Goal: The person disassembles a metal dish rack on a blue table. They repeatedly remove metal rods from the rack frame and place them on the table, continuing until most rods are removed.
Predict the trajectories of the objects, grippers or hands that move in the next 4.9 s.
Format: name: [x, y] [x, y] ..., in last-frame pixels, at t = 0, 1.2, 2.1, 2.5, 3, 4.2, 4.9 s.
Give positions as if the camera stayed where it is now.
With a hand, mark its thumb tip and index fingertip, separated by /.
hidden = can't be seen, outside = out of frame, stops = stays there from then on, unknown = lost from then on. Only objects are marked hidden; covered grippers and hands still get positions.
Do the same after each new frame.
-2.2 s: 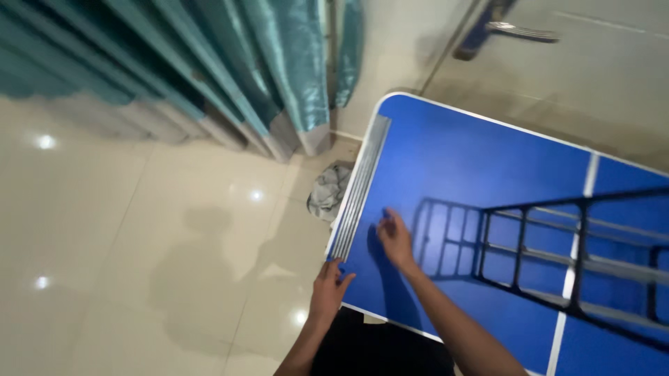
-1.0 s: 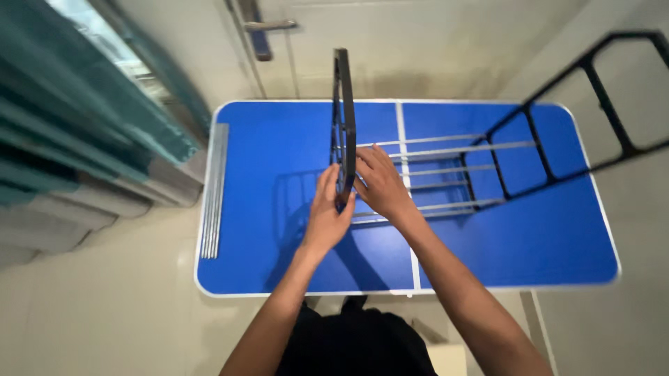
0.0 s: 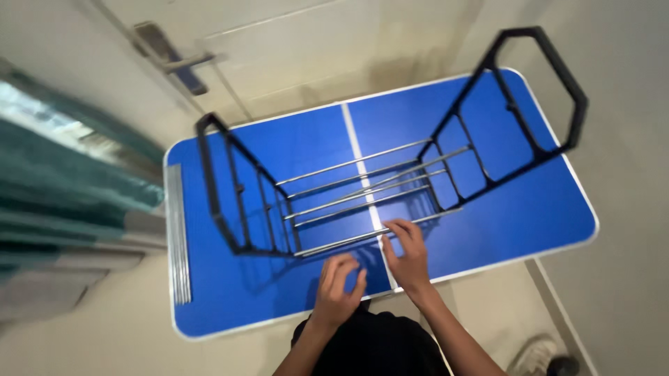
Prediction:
silver metal rod: [382, 183] [387, 186] [387, 185] [435, 173] [364, 265] [303, 251] [240, 243]
left hand: [362, 274]/[354, 267] [465, 159]/[474, 151] [477, 138]/[473, 152] [441, 107]/[453, 110] [285, 260]/[290, 249] [340, 277]/[314, 263] [242, 290]/[238, 280]
right hand: [382, 238]/[386, 223] [484, 152]/[477, 154] [520, 145]/[509, 148] [557, 174]/[540, 179] [439, 274]/[433, 265] [355, 302]/[356, 299] [249, 293]/[252, 280]

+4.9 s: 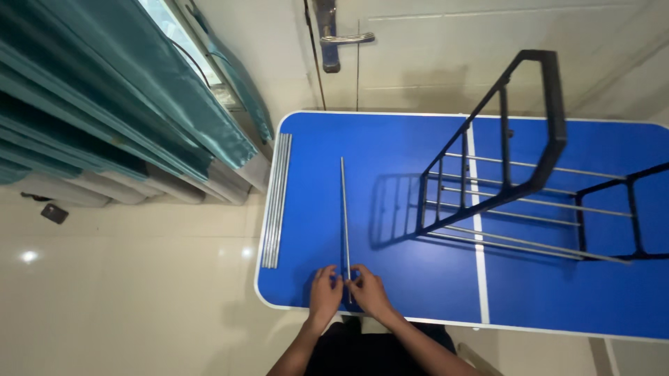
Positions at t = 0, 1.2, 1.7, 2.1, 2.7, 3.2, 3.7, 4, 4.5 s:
silver metal rod: [346, 230] [283, 205] [288, 200] stops
silver metal rod: [528, 244] [528, 244] [528, 244] [528, 244] [528, 244] [528, 244] [536, 261] [528, 261] [502, 293]
left hand: [339, 276]/[335, 265] [288, 279]/[268, 259] [282, 276]/[266, 261] [310, 266]/[297, 252] [414, 272]/[412, 256] [437, 244]/[433, 227] [437, 247]/[434, 234] [436, 250]/[431, 236] [455, 289]/[458, 288]
right hand: [348, 281]/[351, 269] [286, 252]/[287, 228] [298, 260]/[302, 234] [358, 278]/[365, 256] [459, 286]/[463, 276] [453, 248]/[461, 231] [445, 242]/[444, 236] [441, 244]/[442, 239] [451, 281]/[446, 273]

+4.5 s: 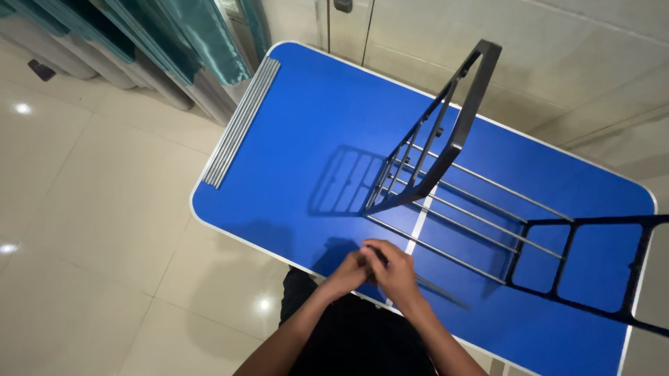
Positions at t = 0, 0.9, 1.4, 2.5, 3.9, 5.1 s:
silver metal rod: [420, 280] [325, 281] [285, 266] [292, 169] [273, 129] [279, 128]
left hand: [375, 262]/[379, 263] [308, 262]/[326, 268] [252, 262]/[281, 257] [284, 226]/[287, 224] [250, 199]/[247, 179] [240, 189]/[244, 175]
right hand: [364, 251]/[364, 242] [288, 311]/[288, 300] [264, 289]/[248, 287] [284, 244]/[278, 234] [256, 171]/[262, 151] [255, 162]/[265, 146]

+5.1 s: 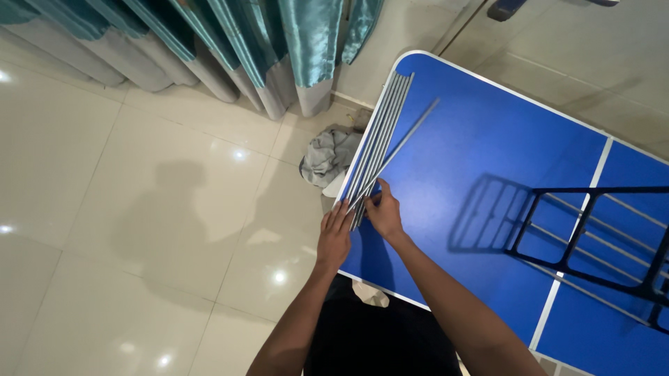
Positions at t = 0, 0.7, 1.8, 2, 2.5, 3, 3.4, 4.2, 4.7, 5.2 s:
black metal dish rack: [606, 251] [606, 251] [606, 251] [606, 251] [606, 251] [606, 251] [606, 251] [606, 251] [606, 251] [638, 293]
left hand: [346, 227]/[351, 211] [364, 231]/[360, 213] [361, 249]/[352, 198] [361, 247]/[350, 202] [357, 251]/[348, 219] [355, 246]/[347, 216] [365, 242]/[353, 212] [530, 305]/[537, 271] [520, 295]/[532, 267] [523, 269]/[536, 245]
right hand: [366, 199]/[376, 179] [368, 198]/[378, 180] [392, 171]/[399, 155] [411, 140]/[417, 123] [405, 83]/[409, 65] [413, 90]/[417, 72] [411, 201]/[419, 185] [540, 334]/[547, 321] [550, 323]/[574, 302] [562, 331]/[563, 321]

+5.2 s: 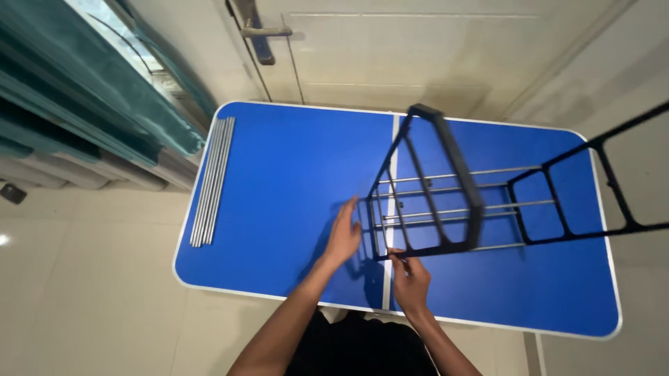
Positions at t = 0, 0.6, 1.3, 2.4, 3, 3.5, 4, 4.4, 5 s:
black metal dish rack: [486, 204] [446, 193] [388, 174] [383, 196] [426, 206] [427, 175] [426, 196] [409, 212] [409, 212]
silver metal rod: [460, 174] [460, 174] [460, 174] [460, 174] [460, 174] [460, 174] [460, 174] [399, 243] [382, 252]
left hand: [357, 222]/[354, 198] [358, 232]/[355, 221] [369, 275]/[368, 264] [423, 294]/[425, 279] [336, 233]/[314, 209] [330, 232]/[318, 215] [332, 242]/[323, 227] [320, 250]/[319, 240] [300, 249]/[308, 237]
right hand: [394, 257]/[393, 249] [420, 286]/[417, 279] [450, 245]/[445, 237] [438, 266]/[442, 262] [497, 241]/[524, 235] [482, 223]/[510, 208] [372, 255]/[374, 242] [325, 255]/[326, 244] [307, 251]/[314, 249]

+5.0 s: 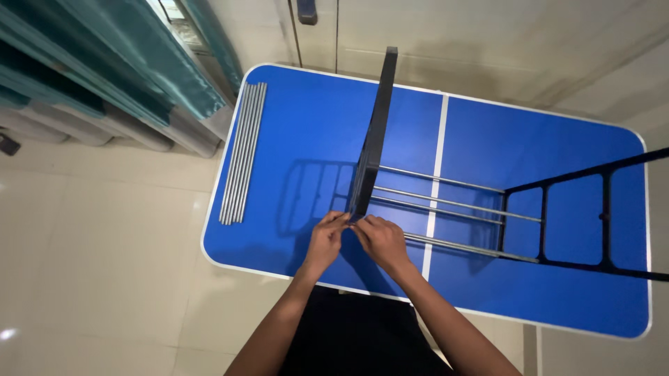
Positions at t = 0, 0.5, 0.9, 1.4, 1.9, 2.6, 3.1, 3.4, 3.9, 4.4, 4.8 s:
silver metal rod: [444, 243] [440, 243] [442, 241] [442, 241] [452, 248] [433, 247] [403, 274] [399, 277] [429, 258] [336, 260] [308, 200]
left hand: [341, 223]/[350, 213] [340, 221]/[346, 210] [344, 220]/[348, 208] [363, 243]/[357, 238] [473, 268]/[476, 256] [515, 260]/[516, 260] [484, 264]/[479, 275] [458, 245]/[457, 250] [447, 253]/[449, 245] [317, 260]/[328, 248] [295, 213]/[291, 204]
right hand: [351, 228]/[359, 227] [348, 227]/[353, 220] [360, 246]/[360, 225] [453, 273]/[467, 265] [553, 267]/[560, 261] [543, 263]/[541, 259] [537, 260]/[533, 255] [576, 251]/[585, 240] [433, 293]/[430, 267] [387, 290]/[382, 283] [345, 267]/[343, 258]

